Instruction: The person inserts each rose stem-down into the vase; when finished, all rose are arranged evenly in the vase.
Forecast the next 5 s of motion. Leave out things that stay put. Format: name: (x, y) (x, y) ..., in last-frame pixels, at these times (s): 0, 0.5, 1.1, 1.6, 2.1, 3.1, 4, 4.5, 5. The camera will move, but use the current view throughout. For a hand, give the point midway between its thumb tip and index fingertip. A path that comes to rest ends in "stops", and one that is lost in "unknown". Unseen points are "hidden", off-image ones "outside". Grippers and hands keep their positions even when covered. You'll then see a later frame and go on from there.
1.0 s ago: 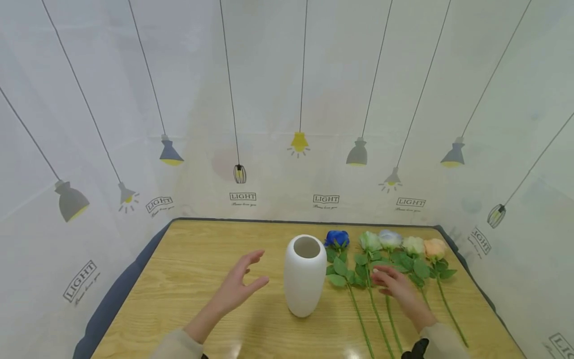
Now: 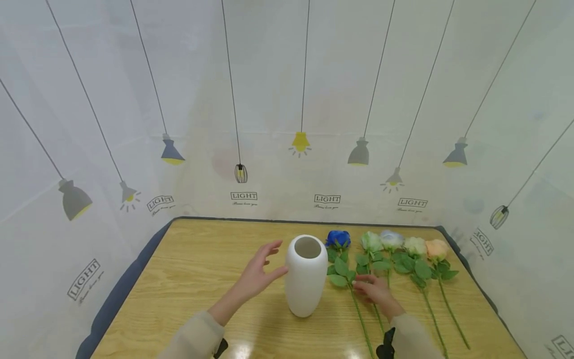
dark blue rose: (342, 266) (342, 266) (341, 267) (351, 263) (350, 254) (358, 207) (364, 167) (354, 152) (339, 154)
left hand: (286, 250) (292, 248) (298, 246) stops
right hand: (353, 274) (351, 277) (347, 279) (355, 278) (354, 267) (359, 227) (359, 190) (347, 179) (334, 181)

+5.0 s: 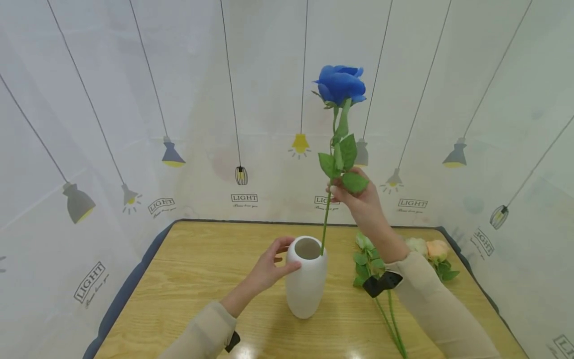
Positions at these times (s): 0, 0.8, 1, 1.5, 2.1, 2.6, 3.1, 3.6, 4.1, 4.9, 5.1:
dark blue rose: (336, 156) (316, 194) (316, 205) (314, 222) (311, 222) (306, 228) (305, 228) (305, 227) (300, 231) (303, 237) (304, 238)
right hand: (332, 182) (316, 214) (316, 224) (315, 233) (316, 237) (315, 223) (307, 210) (306, 212) (305, 219) (309, 224) (317, 225)

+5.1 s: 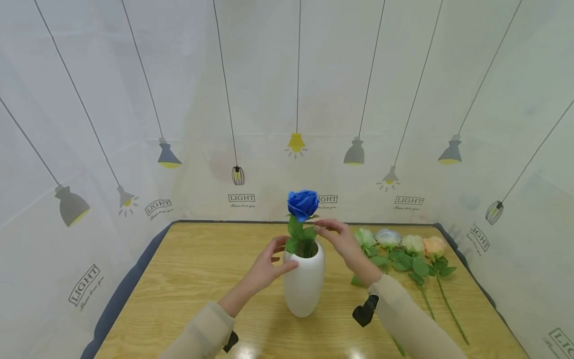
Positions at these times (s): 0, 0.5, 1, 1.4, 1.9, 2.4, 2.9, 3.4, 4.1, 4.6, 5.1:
light green rose: (368, 254) (368, 254) (368, 254) (368, 254) (368, 254) (368, 254) (363, 264) (364, 263) (360, 255) (354, 242) (356, 224)
right hand: (314, 223) (335, 240) (353, 253) (367, 256) (368, 266) (367, 274) (367, 277) (368, 274) (366, 262) (362, 253) (359, 240)

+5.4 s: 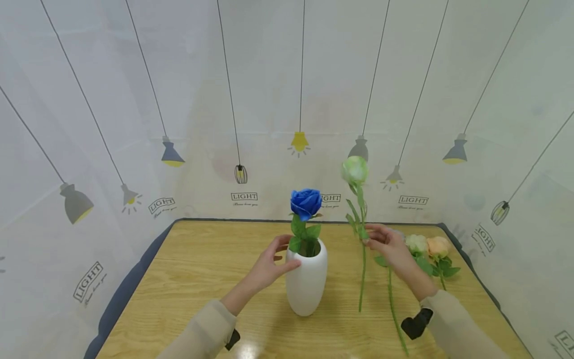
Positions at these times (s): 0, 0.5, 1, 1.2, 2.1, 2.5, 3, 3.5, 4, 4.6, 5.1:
light green rose: (361, 217) (359, 198) (360, 174) (357, 171) (333, 162) (328, 183) (319, 204) (317, 218) (322, 220) (316, 229) (315, 231)
right hand: (361, 230) (358, 212) (357, 194) (354, 192) (331, 185) (326, 202) (316, 223) (315, 235) (320, 228) (315, 238) (315, 239)

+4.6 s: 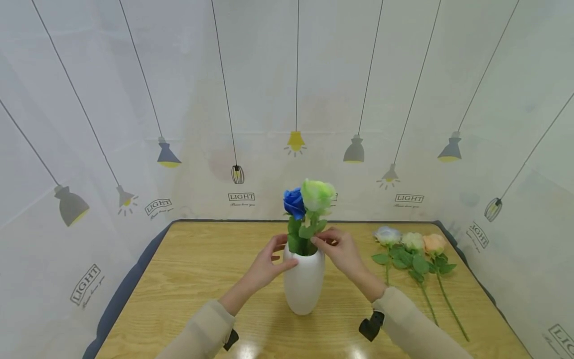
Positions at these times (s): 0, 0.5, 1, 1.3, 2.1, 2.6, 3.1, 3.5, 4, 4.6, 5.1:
right hand: (312, 237) (312, 238) (313, 238) (318, 231) (313, 220) (314, 230) (318, 228) (341, 235) (368, 247) (385, 260) (387, 272)

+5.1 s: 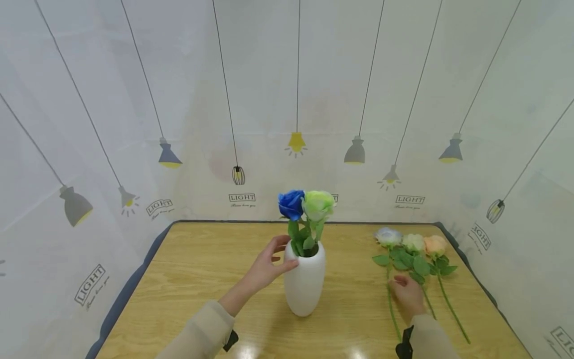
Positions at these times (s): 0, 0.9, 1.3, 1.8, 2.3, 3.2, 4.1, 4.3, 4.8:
pale blue-white rose: (388, 264) (388, 264) (390, 265) (385, 265) (375, 247) (359, 210) (353, 163) (352, 152) (339, 170)
right hand: (388, 274) (384, 280) (383, 281) (385, 275) (379, 263) (361, 236) (345, 200) (341, 193) (330, 205)

